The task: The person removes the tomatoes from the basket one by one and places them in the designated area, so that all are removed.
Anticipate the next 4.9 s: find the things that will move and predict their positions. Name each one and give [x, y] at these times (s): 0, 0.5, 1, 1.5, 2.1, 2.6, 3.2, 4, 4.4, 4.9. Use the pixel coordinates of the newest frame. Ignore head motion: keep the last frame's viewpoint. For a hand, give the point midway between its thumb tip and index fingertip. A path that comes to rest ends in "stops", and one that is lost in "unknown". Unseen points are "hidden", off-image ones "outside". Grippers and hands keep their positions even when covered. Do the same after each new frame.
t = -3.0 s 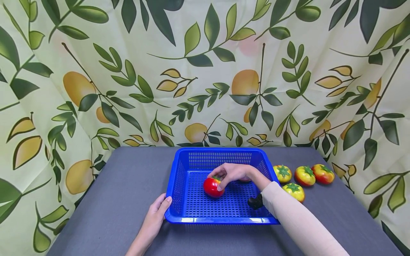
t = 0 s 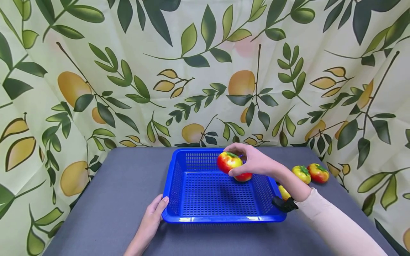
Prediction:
red and yellow tomato: [229, 163] [261, 158] [310, 170] [319, 180] [318, 190] [311, 191] stops
right hand: [228, 163] [262, 157] [314, 166] [321, 179] [321, 189] [319, 191] [317, 192] [325, 186] [328, 184] [331, 181]

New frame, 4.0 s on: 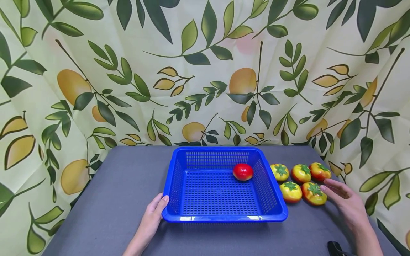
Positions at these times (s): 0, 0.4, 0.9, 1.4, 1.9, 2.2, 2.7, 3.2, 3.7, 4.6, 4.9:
right hand: [327, 185] [330, 184] [333, 181] [331, 178] [328, 179] [326, 179] [318, 179] [273, 181] [250, 181] [242, 175] [241, 178]

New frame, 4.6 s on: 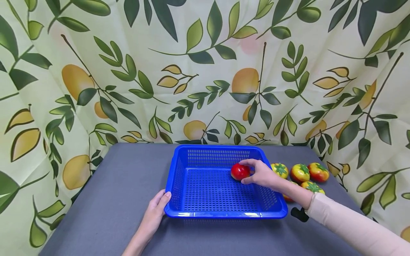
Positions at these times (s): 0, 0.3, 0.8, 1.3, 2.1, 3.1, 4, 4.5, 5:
mostly red tomato: [240, 172] [239, 177] [238, 184] [236, 188] [236, 193] [241, 185] [269, 177] [298, 180] [327, 188]
right hand: [243, 173] [242, 176] [239, 179] [236, 181] [233, 190] [240, 185] [270, 176] [302, 177] [330, 185]

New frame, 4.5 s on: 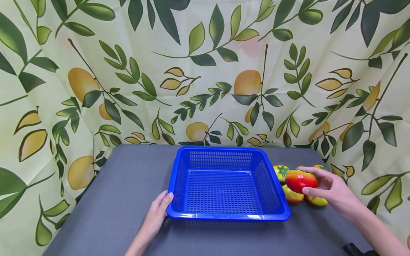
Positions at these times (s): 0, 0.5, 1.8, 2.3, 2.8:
mostly red tomato: [301, 181] [330, 190] hidden [341, 198] [337, 196]
right hand: [304, 179] [334, 187] unknown

